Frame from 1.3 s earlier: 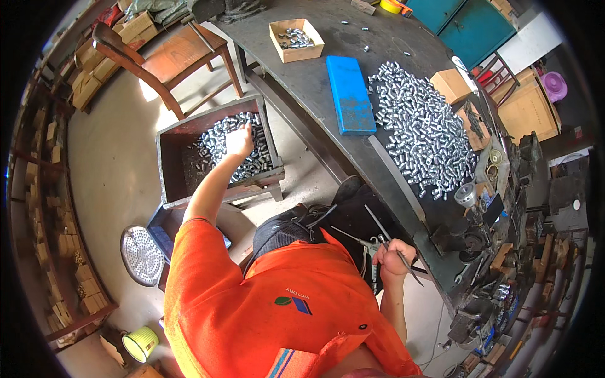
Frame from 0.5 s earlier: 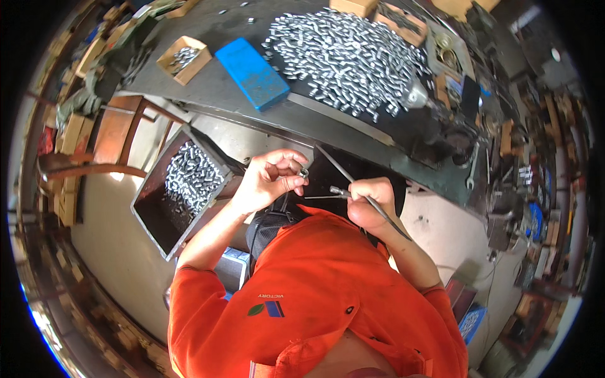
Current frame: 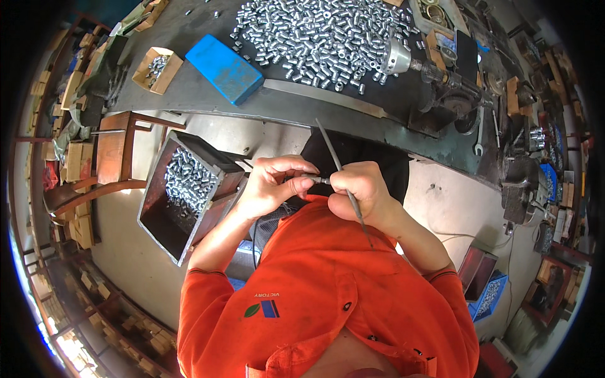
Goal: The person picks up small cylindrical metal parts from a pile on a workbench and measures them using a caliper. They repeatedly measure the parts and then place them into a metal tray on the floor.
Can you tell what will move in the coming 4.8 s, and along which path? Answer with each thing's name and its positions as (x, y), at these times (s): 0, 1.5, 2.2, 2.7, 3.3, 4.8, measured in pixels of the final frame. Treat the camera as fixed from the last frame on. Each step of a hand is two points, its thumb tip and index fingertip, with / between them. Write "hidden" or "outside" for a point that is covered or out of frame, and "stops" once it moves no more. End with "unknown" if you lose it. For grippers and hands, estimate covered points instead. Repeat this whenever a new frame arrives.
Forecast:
long thin metal file: (345, 182) (375, 174) (371, 169) (366, 172) (344, 174) (371, 195)
short metal plug gauge: (324, 180) (351, 172) (347, 168) (342, 172) (319, 171) (345, 201)
small cylindrical metal fitting: (309, 178) (306, 161) (321, 172) (312, 170) (303, 169) (296, 146)
left hand: (311, 180)/(316, 173) (316, 169)/(321, 160) (329, 179)/(323, 162) (257, 138)/(254, 131) (296, 155)/(307, 163) (295, 153)/(297, 142)
right hand: (338, 196)/(353, 193) (364, 184)/(377, 190) (358, 179)/(373, 186) (356, 181)/(368, 187) (335, 184)/(346, 185) (363, 210)/(382, 208)

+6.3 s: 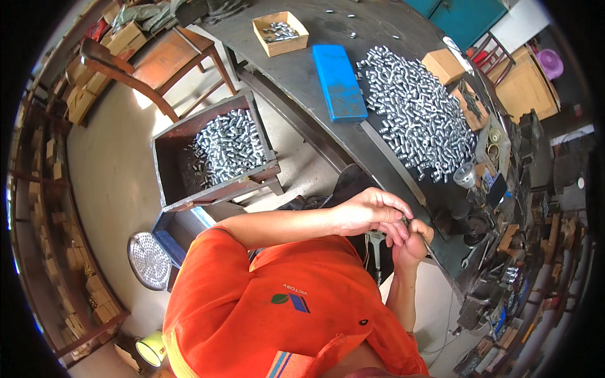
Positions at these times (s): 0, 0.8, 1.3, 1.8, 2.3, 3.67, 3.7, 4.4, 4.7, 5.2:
long thin metal file: (423, 241) (396, 213) (394, 225) (393, 235) (394, 232) (414, 252) (409, 255) (393, 242) stops
short metal plug gauge: hidden (392, 217) (380, 221) (376, 221) (380, 220) (401, 244) (400, 244) (379, 238) stops
small cylindrical metal fitting: hidden hidden (281, 149) (368, 212) (377, 212) (402, 136) (421, 112) hidden hidden hidden
left hand: (400, 213)/(410, 218) (238, 132)/(234, 127) (274, 138)/(277, 133) (370, 198)/(369, 212) (375, 221)/(381, 213) (406, 139)/(411, 130) (417, 126)/(422, 115) (223, 138)/(225, 127) (225, 142)/(224, 138) (226, 138)/(221, 134)
right hand: (408, 224)/(411, 243) (397, 228)/(404, 239) (384, 230)/(392, 243) (380, 239)/(392, 242) (382, 234)/(389, 239) (399, 254)/(408, 264) (397, 256)/(407, 266) (381, 250)/(392, 256) (386, 248)/(392, 257) (381, 250)/(390, 256)

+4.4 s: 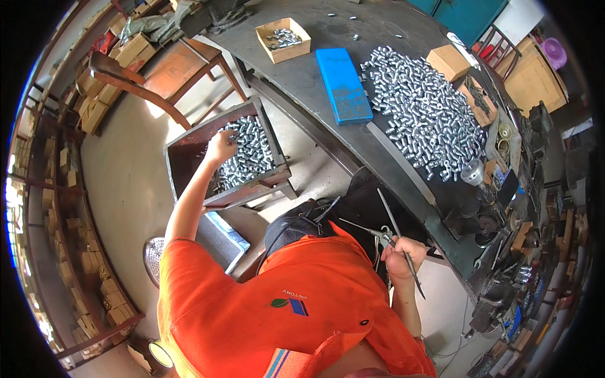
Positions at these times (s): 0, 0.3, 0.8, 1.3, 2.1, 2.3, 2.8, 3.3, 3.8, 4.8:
long thin metal file: (402, 243) (404, 242) (402, 244) (397, 241) (394, 238) (392, 233) (406, 235) (404, 254) (420, 250) (406, 228)
short metal plug gauge: (388, 239) (391, 239) (388, 240) (379, 231) (383, 224) (381, 222) (391, 223) (385, 249) (407, 243) (398, 235)
small cylindrical metal fitting: hidden hidden (233, 144) (358, 203) (377, 218) (375, 217) (377, 200) (366, 189) (390, 153) hidden
left hand: (233, 145)/(235, 133) (237, 148)/(236, 144) (236, 144)/(231, 141) (358, 189)/(361, 205) (382, 214)/(381, 217) (380, 213)/(379, 218) (380, 209)/(384, 203) (364, 194)/(371, 187) (388, 158)/(394, 151) (394, 217)/(400, 227)
right hand: (390, 251)/(400, 257) (395, 249)/(401, 257) (390, 251)/(399, 257) (383, 249)/(398, 252) (381, 239)/(394, 246) (380, 236)/(393, 244) (393, 238)/(400, 244) (388, 256)/(406, 266) (411, 252)/(414, 264) (403, 235)/(407, 247)

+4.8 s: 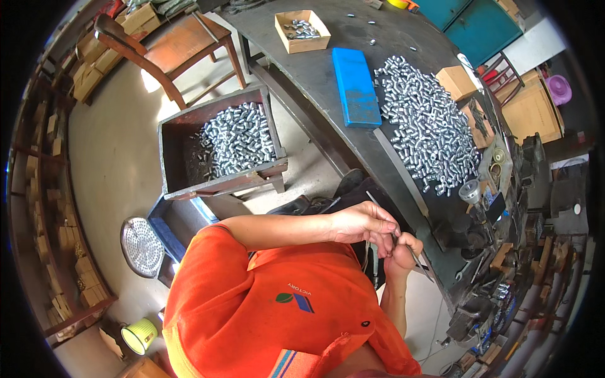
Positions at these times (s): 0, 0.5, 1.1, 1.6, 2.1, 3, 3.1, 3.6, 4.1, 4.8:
long thin metal file: (401, 236) (397, 239) (395, 246) (394, 249) (391, 247) (398, 266) (397, 266) (401, 270) (384, 264) (407, 315)
short metal plug gauge: (393, 242) (389, 237) (382, 239) (381, 237) (381, 235) (382, 265) (383, 265) (386, 266) (369, 248) (403, 306)
small cylindrical metal fitting: hidden hidden hidden (374, 223) (380, 228) (363, 198) (362, 198) (367, 201) (373, 229) (440, 118)
left hand: (393, 224)/(398, 235) (241, 146)/(243, 139) (258, 145)/(256, 149) (376, 210)/(376, 222) (375, 232)/(384, 227) (359, 201)/(367, 196) (358, 200)/(366, 196) (364, 206)/(370, 201) (368, 230)/(378, 227) (439, 129)/(444, 119)
right hand: (397, 242)/(400, 254) (394, 247)/(398, 257) (383, 253)/(391, 260) (384, 252)/(393, 257) (380, 247)/(388, 254) (388, 278)/(401, 283) (387, 277)/(401, 283) (391, 279)/(402, 286) (374, 260)/(379, 265) (397, 316)/(396, 325)

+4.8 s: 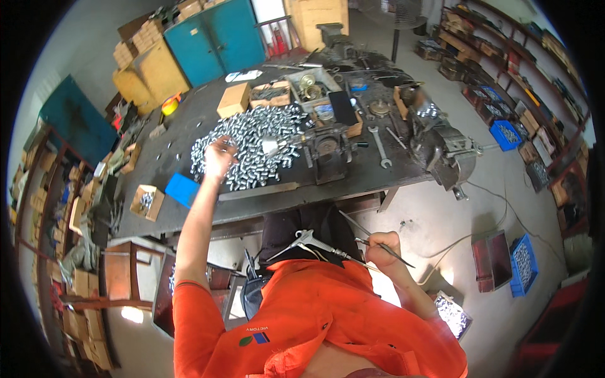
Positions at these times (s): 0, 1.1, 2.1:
long thin metal file: (376, 240) (489, 215) (544, 228)
short metal plug gauge: (362, 241) (488, 208) hidden
left hand: (235, 149)/(232, 140) (61, 150)/(59, 138) unknown
right hand: (372, 250)/(380, 255) (490, 223)/(494, 233) (552, 223)/(551, 219)

